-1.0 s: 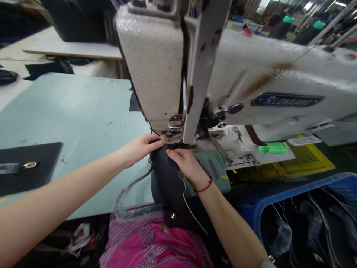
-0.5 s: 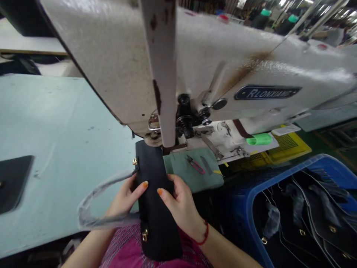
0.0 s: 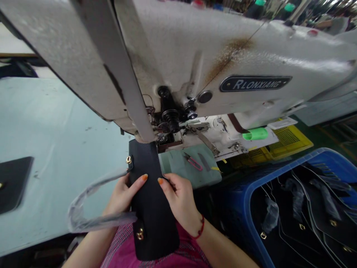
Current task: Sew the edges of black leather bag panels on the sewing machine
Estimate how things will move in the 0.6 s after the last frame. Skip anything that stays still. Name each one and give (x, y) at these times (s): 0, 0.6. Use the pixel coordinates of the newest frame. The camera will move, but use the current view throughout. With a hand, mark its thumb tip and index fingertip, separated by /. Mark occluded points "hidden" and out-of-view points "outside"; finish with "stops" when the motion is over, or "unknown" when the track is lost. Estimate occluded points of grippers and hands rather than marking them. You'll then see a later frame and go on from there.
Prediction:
right hand: (160, 180)/(157, 183) (161, 175)/(165, 187)

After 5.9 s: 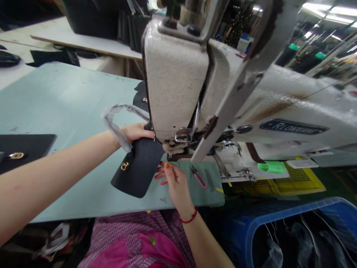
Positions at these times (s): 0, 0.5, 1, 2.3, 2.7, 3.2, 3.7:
right hand: (166, 164)/(158, 167) (164, 161)/(166, 173) (163, 164)/(163, 177) (166, 161)/(164, 167) (177, 156)/(180, 161) (177, 154)/(179, 161) (177, 154)/(176, 158)

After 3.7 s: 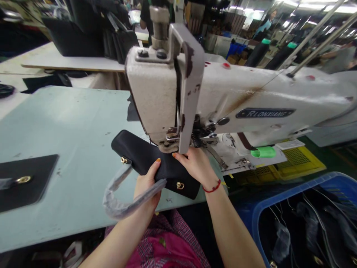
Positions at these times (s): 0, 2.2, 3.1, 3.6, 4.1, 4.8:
black leather bag panel with wrapped handle: (156, 162) hidden (150, 157) (151, 155) (146, 151) (139, 156)
right hand: (175, 155)/(175, 158) (170, 179)/(168, 189) (172, 176)/(168, 189) (181, 175)/(174, 185) (176, 182)/(171, 190) (176, 184)/(171, 192)

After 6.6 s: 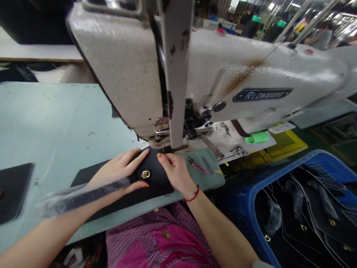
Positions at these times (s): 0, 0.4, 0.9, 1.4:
black leather bag panel with wrapped handle: (126, 181) (123, 185) (129, 175) (116, 179)
left hand: (146, 181)/(148, 149) (151, 180)/(148, 149) (143, 175)/(143, 160) unknown
right hand: (159, 154)/(169, 168) (161, 151)/(171, 163) (165, 162)/(176, 174) (163, 159)/(173, 173)

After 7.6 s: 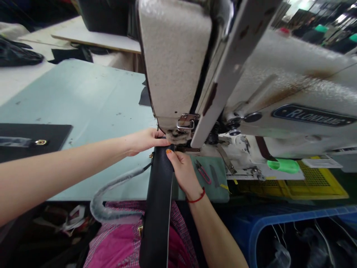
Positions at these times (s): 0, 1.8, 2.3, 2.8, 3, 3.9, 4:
black leather bag panel with wrapped handle: (158, 203) hidden (153, 193) (135, 205) (140, 200) (164, 135) (164, 135)
black leather bag panel with wrapped handle: (25, 141) (25, 141) (25, 141) (25, 141) (25, 141) (126, 177) (131, 185)

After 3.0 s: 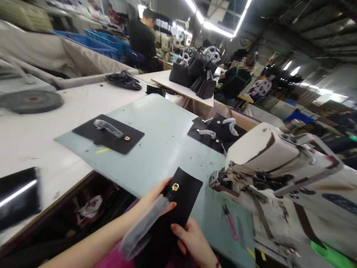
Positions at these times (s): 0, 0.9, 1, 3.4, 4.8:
black leather bag panel with wrapped handle: (170, 220) (206, 168) stops
black leather bag panel with wrapped handle: (109, 133) (155, 190) (157, 200) (177, 193) (134, 260)
left hand: (170, 198)/(171, 177) (158, 189)/(158, 199) (161, 196)/(160, 208) (165, 220)/(169, 207) (152, 211)/(151, 225)
right hand: (175, 226)/(170, 223) (188, 238)/(174, 235) (189, 237)/(174, 232) (168, 215)/(161, 211) (193, 238)/(183, 228)

